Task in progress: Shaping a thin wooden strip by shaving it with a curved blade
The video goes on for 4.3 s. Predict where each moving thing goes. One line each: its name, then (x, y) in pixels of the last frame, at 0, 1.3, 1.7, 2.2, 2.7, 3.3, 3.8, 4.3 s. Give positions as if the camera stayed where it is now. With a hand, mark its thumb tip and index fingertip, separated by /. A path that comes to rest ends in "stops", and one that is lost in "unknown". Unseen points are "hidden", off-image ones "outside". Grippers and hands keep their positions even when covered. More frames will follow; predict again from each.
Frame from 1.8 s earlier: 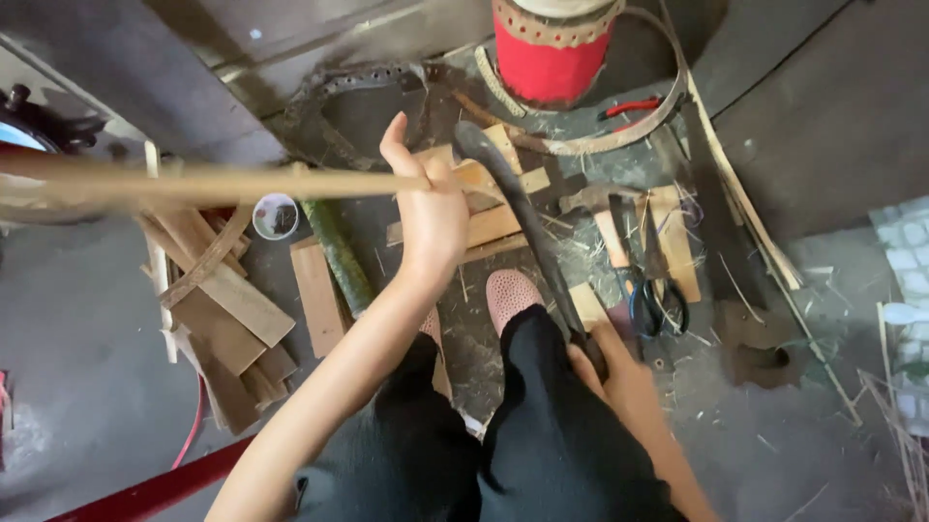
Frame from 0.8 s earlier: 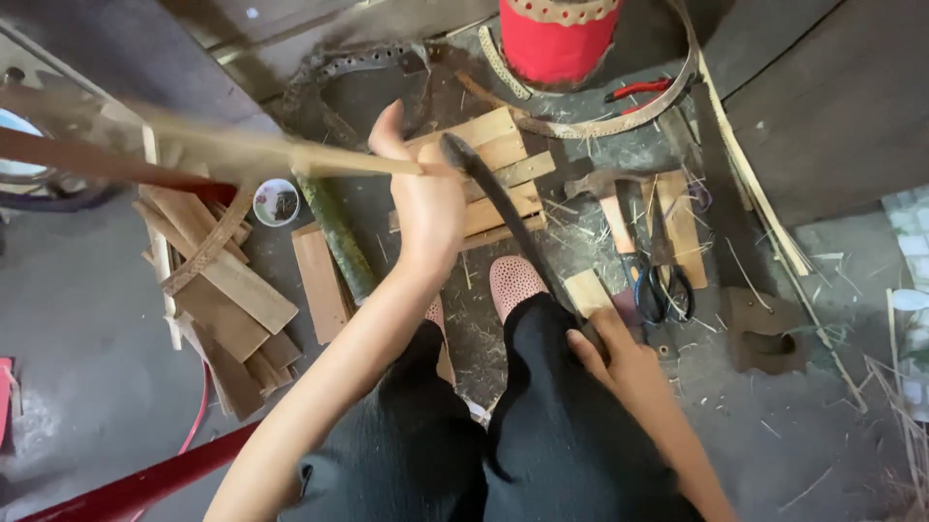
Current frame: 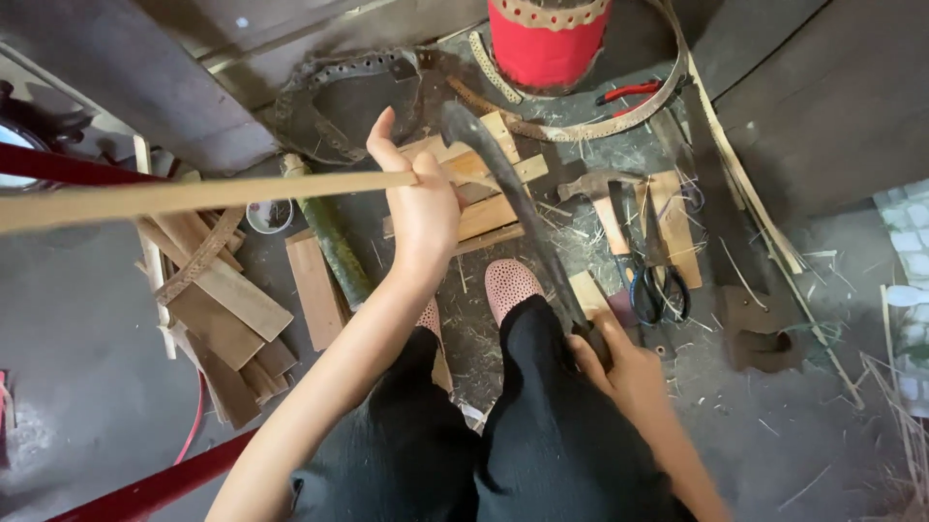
thin pale wooden strip: (290, 187) (311, 177) (289, 186) (302, 184) (311, 163) (297, 177) stops
curved billhook blade: (534, 229) (528, 236) (534, 221) (545, 238) (573, 212) (541, 242) (550, 230) (536, 238)
left hand: (422, 165)/(390, 113) (433, 165)/(402, 103) (429, 168)/(397, 110) (432, 171)/(403, 121) (442, 162)/(412, 107) (424, 166)/(395, 112) (428, 167)/(401, 111) (427, 173)/(402, 112)
right hand: (576, 346)/(590, 318) (577, 347)/(597, 321) (589, 346)/(602, 319) (591, 345)/(605, 339) (607, 333)/(616, 325) (582, 329)/(604, 342) (590, 330)/(607, 346) (583, 340)/(593, 335)

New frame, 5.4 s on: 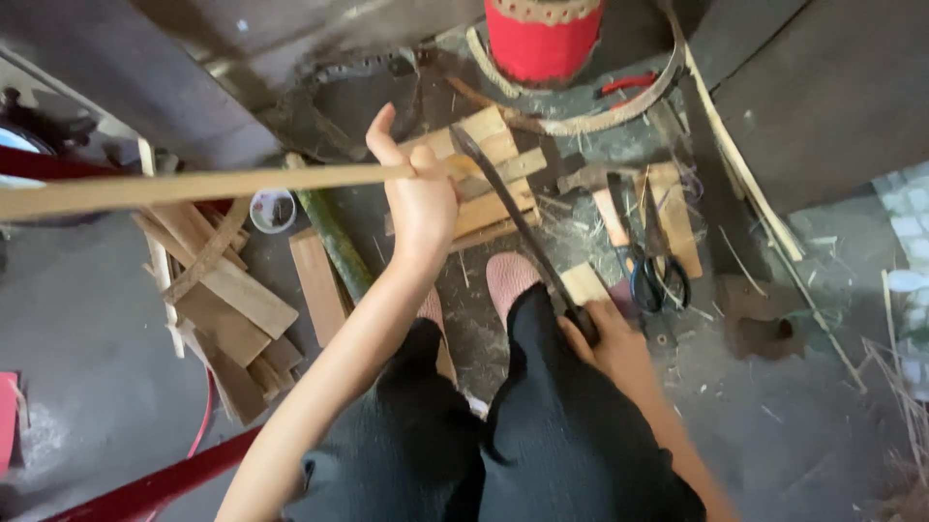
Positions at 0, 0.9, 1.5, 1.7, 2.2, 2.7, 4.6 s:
thin pale wooden strip: (290, 180) (306, 169) (331, 144) (313, 159) (313, 152) (311, 126) outside
curved billhook blade: (523, 228) (535, 249) (534, 247) (575, 199) (560, 224) (550, 252) hidden
left hand: (418, 166)/(388, 117) (432, 166)/(403, 118) (453, 156)/(417, 94) (448, 156)/(415, 99) (443, 155)/(413, 99) (437, 154)/(401, 100) outside
right hand: (565, 331)/(586, 327) (578, 329)/(605, 333) (579, 325)/(597, 323) (591, 321)/(610, 305) (584, 311)/(599, 307) (568, 315)/(590, 318) unknown

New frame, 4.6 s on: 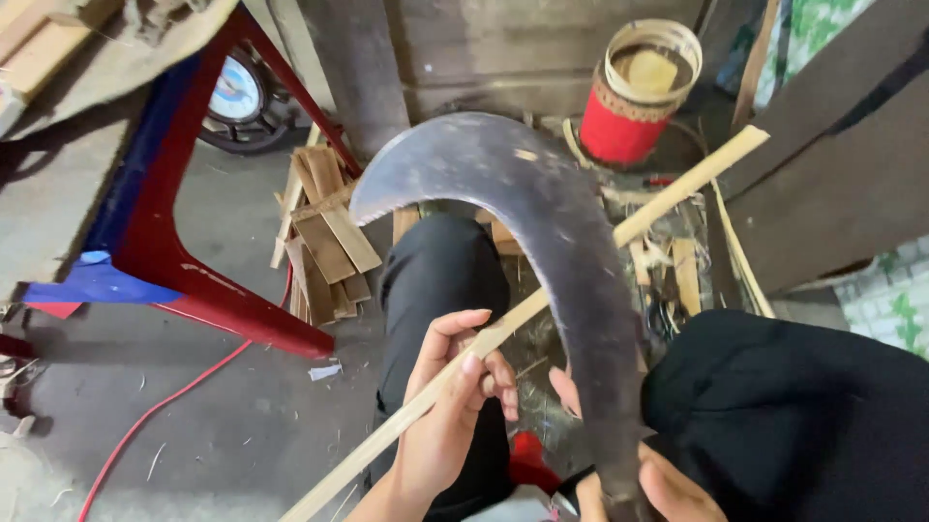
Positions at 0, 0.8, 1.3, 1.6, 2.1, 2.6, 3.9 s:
thin pale wooden strip: (501, 329) (551, 338) (546, 337) (517, 323) (503, 315) (514, 306) (516, 301)
curved billhook blade: hidden (575, 270) (567, 280) (545, 299) (466, 341) (448, 353) (440, 375)
left hand: (469, 357)/(484, 316) (505, 419)/(531, 400) (516, 400)/(509, 350) (493, 362)/(498, 353) (464, 353)/(479, 359) (435, 359)/(447, 368) (427, 367)/(431, 376)

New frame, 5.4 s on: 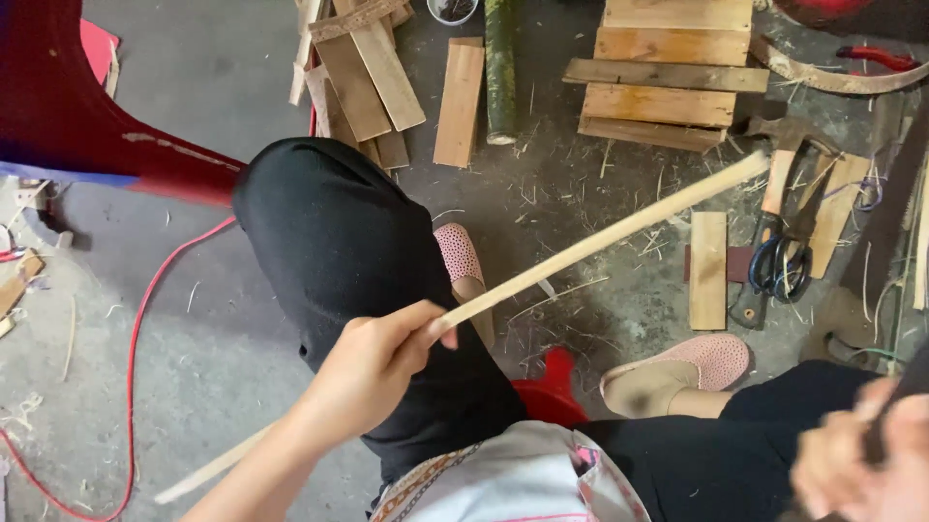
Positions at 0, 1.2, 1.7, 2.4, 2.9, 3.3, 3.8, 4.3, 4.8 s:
thin pale wooden strip: (486, 300) (565, 302) (550, 299) (591, 281) (594, 317) (567, 310) (639, 271) (647, 312) (525, 294)
curved billhook blade: (907, 384) (605, 272) (578, 290) (554, 292) (634, 287) (593, 297) (524, 297) (497, 321) (784, 298)
left hand: (435, 332)/(443, 355) (546, 318)/(553, 344) (546, 309)/(549, 332) (538, 310)/(540, 333) (530, 370)/(528, 316) (515, 339)/(525, 310) (520, 350)/(539, 322) (502, 364)/(520, 368) (463, 333)/(486, 339)
right hand: (895, 400)/(851, 398) (617, 369)/(609, 307) (607, 385)/(577, 336) (590, 374)/(561, 384) (651, 352)/(633, 283) (616, 379)/(590, 319) (559, 408)/(548, 427) (537, 426)/(535, 453) (764, 394)/(735, 409)

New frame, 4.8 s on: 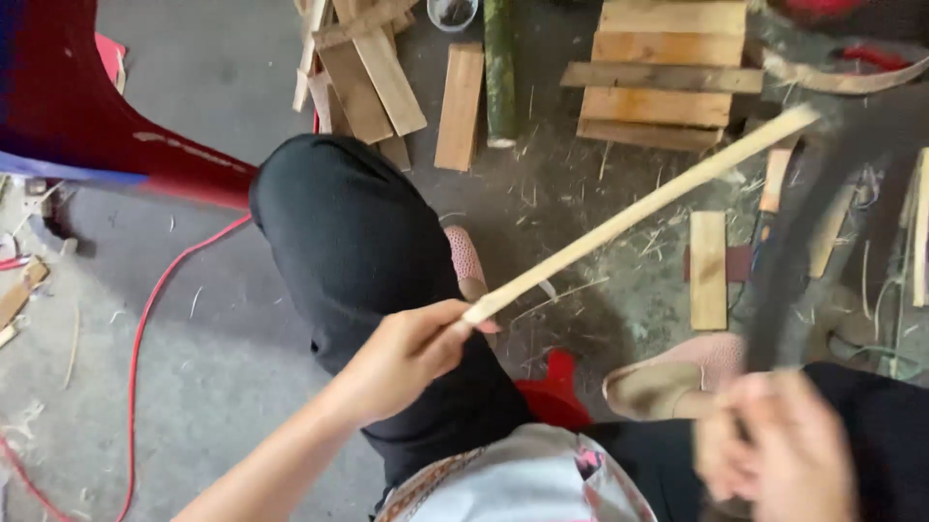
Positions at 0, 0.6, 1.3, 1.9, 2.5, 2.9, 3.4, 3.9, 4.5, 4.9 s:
thin pale wooden strip: (523, 284) (610, 266) (564, 250) (626, 287) (648, 311) (485, 347) (549, 290) (585, 303) (539, 292) (541, 319)
curved billhook blade: (777, 283) (501, 308) (645, 293) (576, 299) (517, 314) (802, 245) (510, 319) (484, 319) (633, 294) (589, 284)
left hand: (462, 324)/(484, 330) (487, 336)/(492, 351) (491, 323)/(513, 323) (512, 372)/(527, 345) (514, 366)/(517, 372) (435, 382)/(442, 401) (492, 335)/(503, 338) (476, 361)/(497, 355) (494, 324)/(516, 319) (510, 343)/(519, 339)
right hand: (760, 378)/(732, 394) (544, 421)/(526, 425) (654, 428)/(626, 423) (595, 396)/(596, 307) (554, 427)/(546, 356) (738, 367)/(730, 393) (563, 447)/(546, 395) (556, 426)/(538, 389) (642, 397)/(617, 320) (600, 365)/(604, 293)

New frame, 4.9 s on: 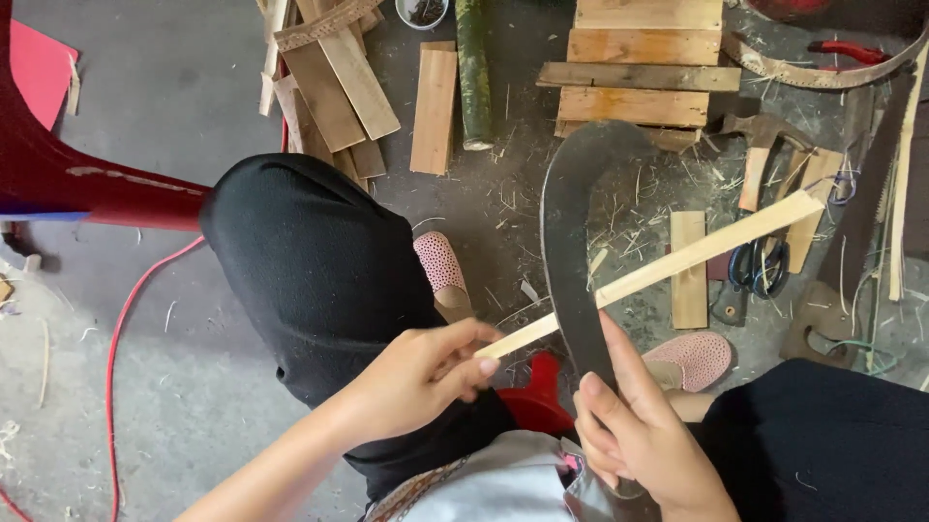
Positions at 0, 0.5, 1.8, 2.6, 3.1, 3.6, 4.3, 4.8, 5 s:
thin pale wooden strip: (523, 336) (517, 295) (504, 287) (564, 343) (595, 343) (526, 329) (595, 312) (596, 332) (490, 352)
curved billhook blade: (572, 297) (592, 297) (626, 309) (608, 306) (526, 322) (644, 311) (564, 313) (515, 322) (840, 289)
left hand: (491, 364)/(502, 357) (509, 303)/(522, 323) (508, 275)/(518, 272) (532, 359)/(526, 382) (511, 366)/(512, 371) (481, 349)/(469, 368) (538, 332)/(549, 348) (512, 356)/(513, 373) (460, 360)/(482, 363)
right hand: (584, 383)/(588, 305) (592, 413)/(614, 311) (628, 379)/(595, 333) (618, 380)/(607, 305) (554, 410)/(539, 345) (650, 409)/(634, 321) (572, 396)/(571, 317) (542, 419)/(536, 356) (808, 338)/(782, 358)

